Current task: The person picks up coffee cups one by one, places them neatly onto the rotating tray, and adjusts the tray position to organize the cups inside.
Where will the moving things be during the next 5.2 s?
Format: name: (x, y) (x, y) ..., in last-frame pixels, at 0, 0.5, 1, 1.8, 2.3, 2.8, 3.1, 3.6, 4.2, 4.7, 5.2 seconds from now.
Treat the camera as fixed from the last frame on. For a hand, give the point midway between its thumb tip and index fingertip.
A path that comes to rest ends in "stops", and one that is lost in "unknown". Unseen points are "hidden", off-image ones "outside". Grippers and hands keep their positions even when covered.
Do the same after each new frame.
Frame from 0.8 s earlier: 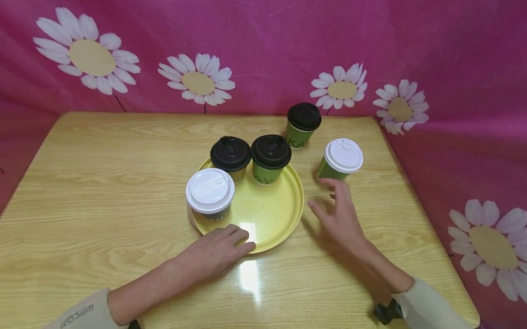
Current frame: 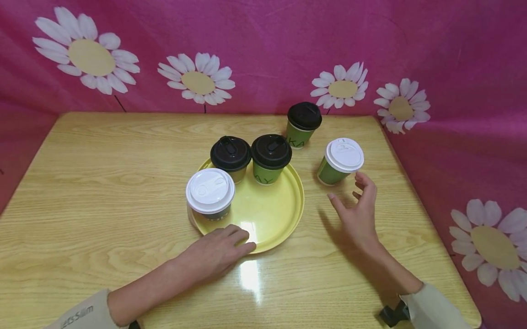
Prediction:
green cup with white lid: (341, 162) (341, 162) (341, 162) (341, 161) (341, 162) (343, 166) (342, 169) (330, 176) (309, 189) (290, 199) (280, 204)
right hand: (343, 183) (346, 175) (347, 169) (339, 161) (341, 162) (341, 165) (339, 169) (328, 175) (309, 189) (292, 198) (282, 203)

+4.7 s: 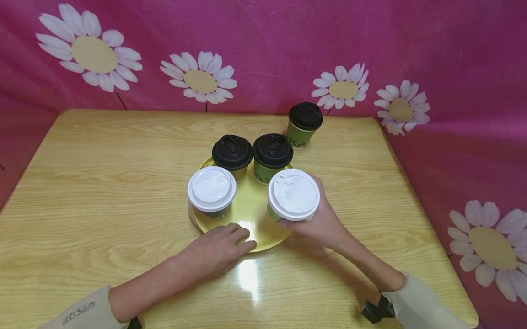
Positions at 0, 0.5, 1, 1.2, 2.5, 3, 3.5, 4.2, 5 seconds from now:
green cup with white lid: (291, 197) (281, 202) (276, 205) (273, 206) (267, 207) (263, 212) (260, 214) (258, 215) (256, 215)
left hand: (250, 245) (251, 245) (251, 245) (251, 245) (252, 235) (252, 227) (260, 225) stops
right hand: (293, 197) (283, 202) (277, 203) (276, 204) (269, 205) (265, 208) (260, 211) stops

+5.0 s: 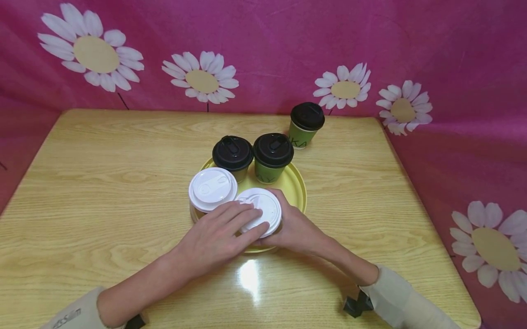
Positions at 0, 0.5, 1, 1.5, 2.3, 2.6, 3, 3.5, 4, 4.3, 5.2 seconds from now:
green cup with white lid: (258, 216) (258, 216) (257, 216) (256, 217) (256, 217) (255, 217) (253, 217) (250, 216) (248, 215) (245, 214) (241, 212)
dark cup with white lid: (213, 194) (213, 194) (213, 194) (214, 193) (214, 191) (214, 191) (213, 189) (213, 186) (213, 184) (214, 181) (215, 177)
brown cup with black lid: (234, 159) (234, 159) (234, 159) (235, 158) (236, 157) (237, 157) (239, 157) (240, 156) (243, 155) (245, 155) (250, 154)
green cup with black lid: (272, 158) (272, 158) (272, 158) (273, 158) (275, 159) (275, 160) (277, 161) (278, 162) (281, 164) (282, 165) (286, 169)
left hand: (261, 225) (260, 224) (260, 225) (260, 225) (261, 225) (259, 226) (256, 226) (253, 226) (253, 227) (251, 227) (246, 223)
right hand: (260, 214) (265, 216) (282, 206) (287, 199) (288, 210) (288, 213) (292, 219) (291, 223) (290, 226) (289, 230) (283, 236)

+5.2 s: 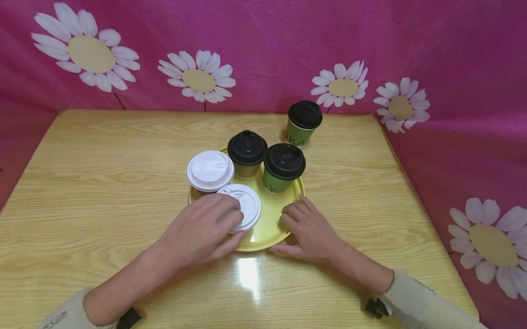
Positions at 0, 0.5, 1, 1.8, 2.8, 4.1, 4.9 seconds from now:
green cup with white lid: (238, 212) (235, 210) (233, 209) (229, 207) stops
dark cup with white lid: (212, 176) (212, 174) (213, 171) (215, 167) stops
left hand: (244, 223) (241, 220) (238, 218) (235, 214) (259, 243) (256, 245) (253, 244)

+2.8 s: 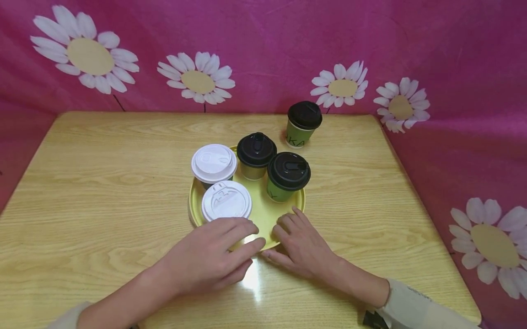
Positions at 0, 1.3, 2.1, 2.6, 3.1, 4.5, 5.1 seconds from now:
right hand: (275, 242) (275, 242) (275, 242) (275, 240) (288, 224) (319, 136) (312, 131)

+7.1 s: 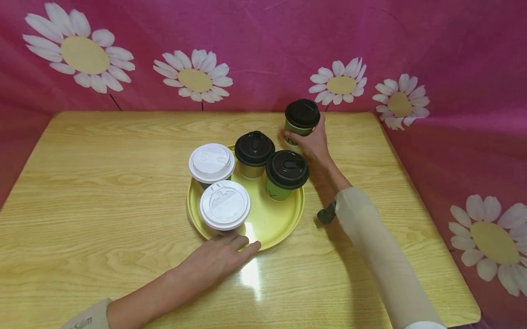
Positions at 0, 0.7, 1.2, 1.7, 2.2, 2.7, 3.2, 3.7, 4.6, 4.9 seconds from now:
green cup with black lid: (301, 122) (304, 127) (313, 125) (318, 124) (324, 123) (331, 135) (340, 140) (351, 154) (328, 186) (320, 192)
right hand: (300, 124) (304, 129) (313, 127) (316, 126) (321, 125) (327, 137) (336, 143) (345, 155) (322, 188) (316, 195)

